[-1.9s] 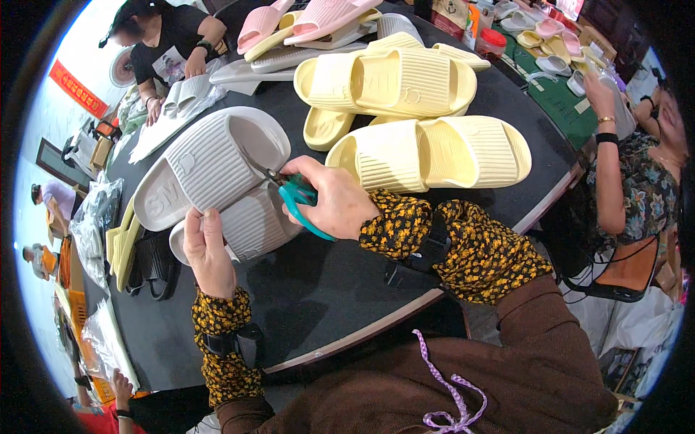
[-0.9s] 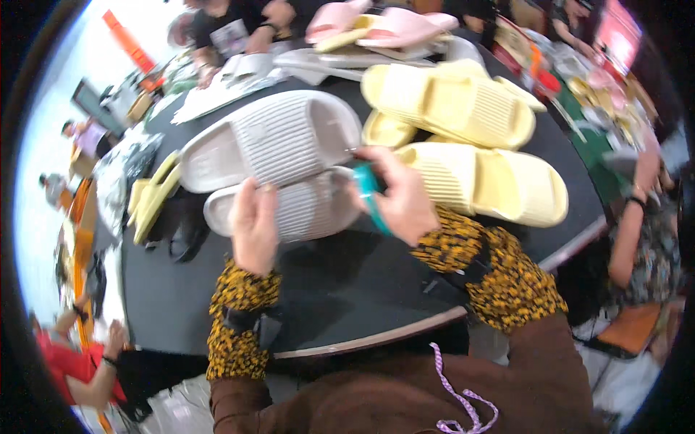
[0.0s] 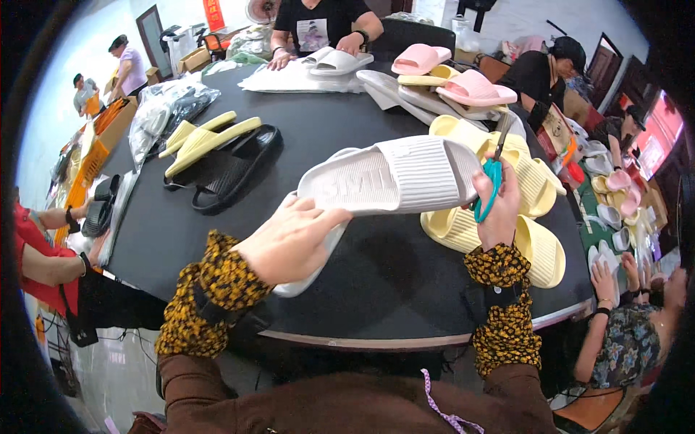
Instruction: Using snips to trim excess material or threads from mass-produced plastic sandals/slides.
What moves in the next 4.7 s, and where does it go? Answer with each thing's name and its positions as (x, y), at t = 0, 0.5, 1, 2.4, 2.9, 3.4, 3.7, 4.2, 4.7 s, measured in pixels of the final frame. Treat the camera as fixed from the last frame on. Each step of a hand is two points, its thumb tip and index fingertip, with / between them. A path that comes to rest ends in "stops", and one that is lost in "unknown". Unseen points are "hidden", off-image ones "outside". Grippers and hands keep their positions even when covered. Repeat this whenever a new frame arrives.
teal-handled snips: (492, 169) (484, 185) (474, 189) (467, 191) (434, 211) (443, 212) (464, 204) (471, 200) (464, 206)
light grey slide: (393, 177) (396, 212) (385, 215) (378, 220) (380, 167) (472, 90) (513, 96) (528, 111) (530, 116)
light grey slide: (309, 266) (328, 251) (324, 249) (308, 246) (306, 211) (426, 113) (475, 116) (511, 119) (510, 128)
left hand: (318, 242)/(348, 218) (295, 264)/(301, 218) (286, 262)/(282, 209) (261, 243)/(256, 224) (256, 226)/(274, 198) (383, 117)/(392, 108) (442, 110)/(446, 104) (479, 114)/(482, 110) (420, 146)/(411, 134)
right hand: (483, 174)/(490, 157) (474, 188)/(477, 172) (462, 193)/(468, 175) (454, 195)/(462, 176) (427, 224)/(415, 203) (439, 226)/(425, 202) (461, 223)/(443, 193) (468, 214)/(450, 186) (460, 219)/(444, 193)

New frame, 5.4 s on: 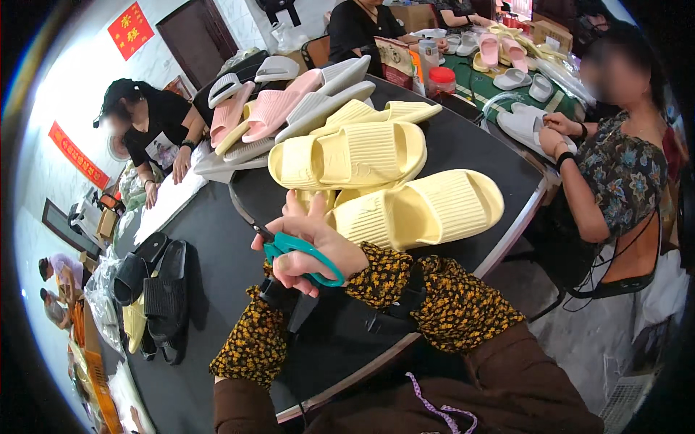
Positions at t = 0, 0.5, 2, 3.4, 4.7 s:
black ribbed slide: (167, 293) (167, 293) (161, 286) (230, 253) (246, 256)
black ribbed slide: (138, 269) (138, 269) (134, 271) (252, 215) (278, 215)
large black slide: (172, 349) (172, 349) (172, 349) (172, 349) (192, 322)
pale yellow slide: hidden hidden hidden (145, 295) (161, 280)
thin clear plastic tie: hidden hidden hidden (266, 243) (269, 288)
left hand: (283, 213)/(284, 195) (333, 205)/(333, 190) (135, 311)/(130, 304) (264, 247)/(263, 245) (178, 311)/(170, 306)
right hand: (278, 265)/(258, 244) (287, 254)/(271, 235) (286, 266)/(273, 251) (285, 258)/(271, 243) (283, 267)/(272, 257)

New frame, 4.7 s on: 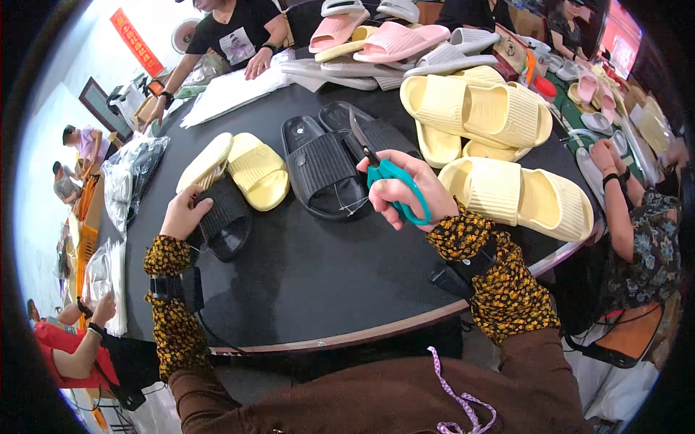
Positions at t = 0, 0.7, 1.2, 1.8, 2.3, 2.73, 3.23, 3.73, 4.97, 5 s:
teal-handled snips: (383, 173) (382, 175) (366, 189) (368, 219) (367, 207) (366, 197) (367, 198) (364, 201) (369, 206) (368, 206)
large black slide: (225, 217) (225, 219) (213, 47) (550, 131) (552, 163) (542, 150) stops
large black slide: hidden hidden (258, 140) (475, 162) (441, 141) stops
pale yellow slide: (257, 170) (257, 170) (214, 100) (576, 139) (579, 165) stops
pale yellow slide: (205, 163) (211, 156) (255, 39) (538, 40) (569, 106) (561, 102) stops
left hand: (209, 202)/(200, 195) (214, 179)/(212, 175) (186, 20)/(195, 22) (551, 108)/(552, 93) (551, 154)/(568, 140) outside/(582, 430) outside outside outside outside
right hand: (377, 185)/(363, 171) (370, 187)/(358, 171) (348, 183)/(349, 192) (347, 189)/(347, 203) (355, 189)/(355, 200) (348, 196)/(346, 198) (349, 198)/(347, 200) (346, 201)/(345, 196) (351, 207)/(348, 203) (351, 208)/(348, 204)

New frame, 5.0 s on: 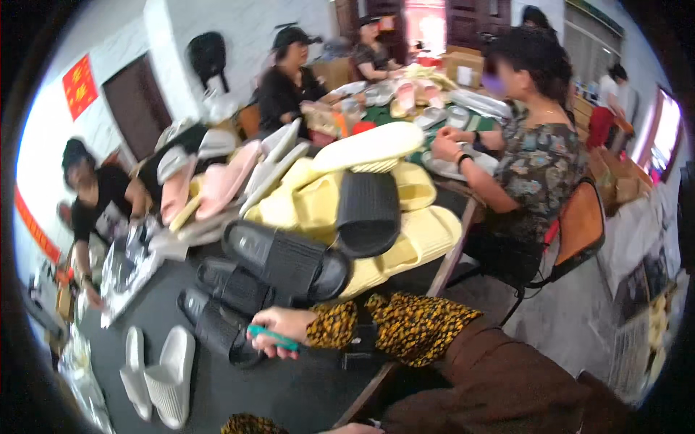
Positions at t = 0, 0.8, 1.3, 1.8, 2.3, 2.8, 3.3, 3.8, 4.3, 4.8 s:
teal-handled snips: (267, 335) (264, 322) (259, 303) (259, 305) (260, 319) (261, 319) (259, 320) (258, 317) (258, 314) (259, 309)
thin clear plastic tie: hidden (252, 341) (214, 294) (215, 293) (216, 292) (219, 299) (214, 301) (219, 303) (212, 295) (224, 371)
left hand: outside outside (197, 295)/(198, 289) (221, 295)/(210, 275) (202, 297)/(202, 293) (208, 298)/(210, 296) (206, 298)/(206, 298) (212, 302)/(214, 303) (203, 296)/(204, 294) (148, 286)/(150, 280)
right hand: (256, 344)/(253, 341) (259, 334)/(257, 331) (249, 316)/(248, 307) (252, 315)/(248, 309) (255, 332)/(249, 326) (254, 328)/(252, 329) (254, 329)/(249, 332) (252, 326)/(248, 330) (252, 322)/(250, 327) (253, 318)/(250, 322)

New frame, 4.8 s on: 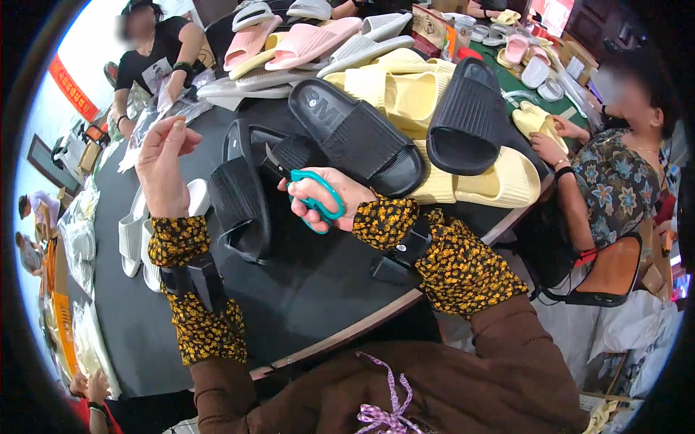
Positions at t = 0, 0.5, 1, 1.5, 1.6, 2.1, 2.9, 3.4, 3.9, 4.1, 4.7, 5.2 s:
teal-handled snips: (302, 180) (301, 178) (300, 182) (304, 180) (302, 181) (306, 177) (305, 171) (307, 173) (301, 176) (303, 176) (305, 166) (298, 175)
black ribbed slide: (239, 193) (239, 193) (239, 193) (239, 193) (239, 193) (239, 193) (239, 193) (249, 192) (252, 219) (256, 216) (267, 226) (154, 146)
black ribbed slide: (289, 153) (289, 153) (289, 153) (289, 153) (289, 153) (289, 153) (289, 153) (289, 153) (289, 153) (289, 153) (255, 142) (220, 176)
thin clear plastic tie: (230, 233) (230, 233) (230, 233) (250, 274) (244, 300) (160, 386) hidden hidden hidden hidden hidden hidden
left hand: (177, 123)/(182, 118) (197, 170)/(185, 148) (240, 267)/(218, 238) (243, 284)/(242, 278) (236, 307)/(238, 300) (175, 404)/(178, 398) (201, 376)/(207, 375) (233, 191)/(222, 165) (241, 181)/(242, 162) (255, 176)/(260, 161) (267, 170)/(255, 171) (177, 154)/(166, 147)
right hand: (292, 188)/(284, 193) (294, 190)/(285, 187) (291, 190)/(289, 190) (295, 189)/(288, 189) (295, 190)/(287, 190) (300, 180)/(293, 181) (298, 178)/(294, 176) (294, 183)/(289, 177) (289, 182)/(284, 177) (289, 184)/(284, 177) (292, 172)/(285, 164) (287, 185)/(281, 167)

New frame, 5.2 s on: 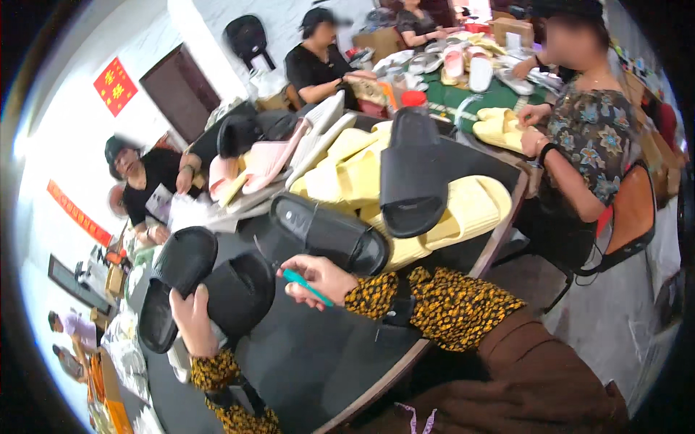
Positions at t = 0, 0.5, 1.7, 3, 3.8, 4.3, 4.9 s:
teal-handled snips: (295, 279) (300, 294) (300, 288) (301, 286) (302, 281) (301, 276) (300, 270)
black ribbed slide: (179, 282) (184, 277) (204, 262) (223, 259) (234, 258) stops
black ribbed slide: (237, 295) (237, 290) (255, 288) (262, 305) (266, 309) stops
left hand: (199, 285)/(189, 279) (203, 287)/(193, 276) (228, 288)/(210, 270) (236, 285)/(236, 277) (241, 287)/(242, 276) stops
right hand: (289, 290)/(281, 275) (296, 309)/(288, 284) (300, 296)/(295, 274) (296, 297)/(293, 269) (296, 293)/(296, 268) (293, 289)/(294, 263) (291, 287)/(294, 265)

